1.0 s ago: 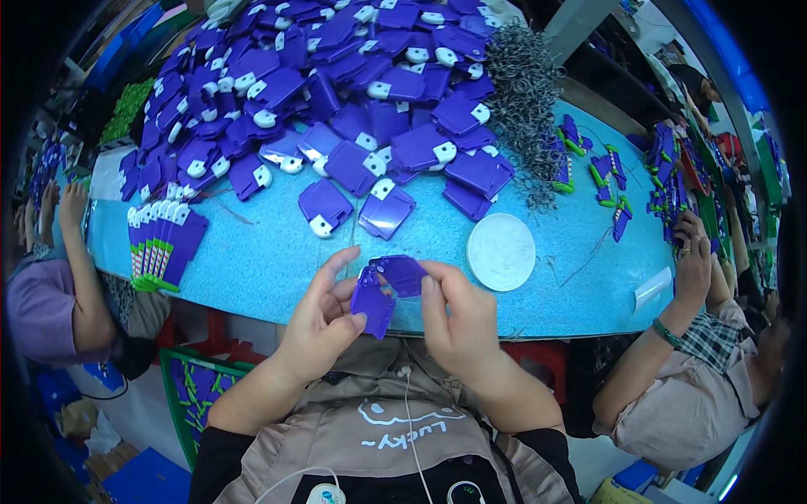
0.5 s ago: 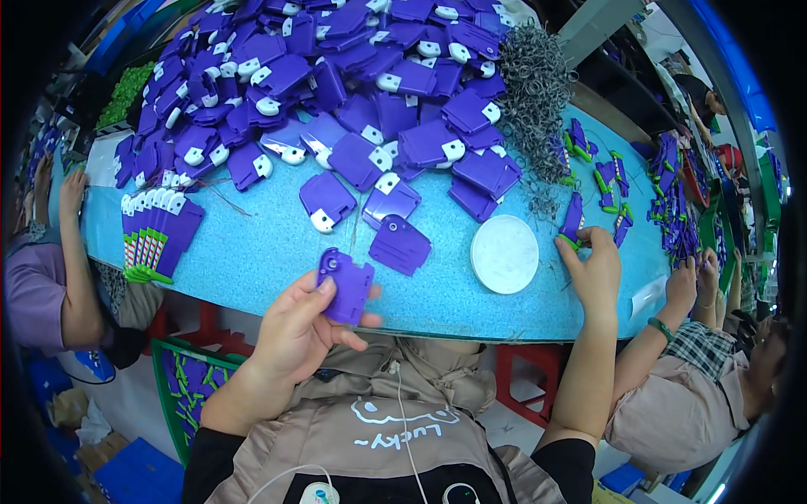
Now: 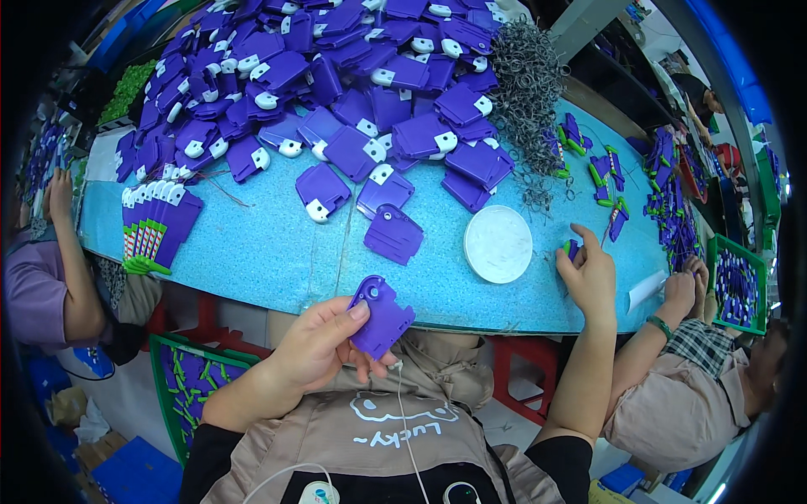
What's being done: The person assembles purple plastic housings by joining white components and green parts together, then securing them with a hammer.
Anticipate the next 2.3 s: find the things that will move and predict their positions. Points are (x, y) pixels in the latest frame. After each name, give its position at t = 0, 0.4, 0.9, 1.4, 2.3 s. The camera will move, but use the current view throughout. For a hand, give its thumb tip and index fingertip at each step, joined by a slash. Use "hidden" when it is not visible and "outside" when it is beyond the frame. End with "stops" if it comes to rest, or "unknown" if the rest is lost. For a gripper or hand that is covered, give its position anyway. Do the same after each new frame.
purple housing half with white tip: (380, 318) (370, 314) (397, 285) (419, 406) (426, 342)
narrow purple part with green end: (572, 249) (596, 178) (390, 330) (354, 438) (387, 368)
thin reddish band: hidden hidden hidden (376, 335) (452, 385)
left hand: (356, 302)/(386, 320) (346, 301)/(377, 318) (378, 304)/(403, 276) (391, 417)/(427, 419) (420, 381)/(418, 366)
right hand: (565, 251)/(575, 240) (595, 190)/(595, 185) (402, 375)/(393, 349) (394, 373)/(380, 344) (458, 322)/(481, 320)

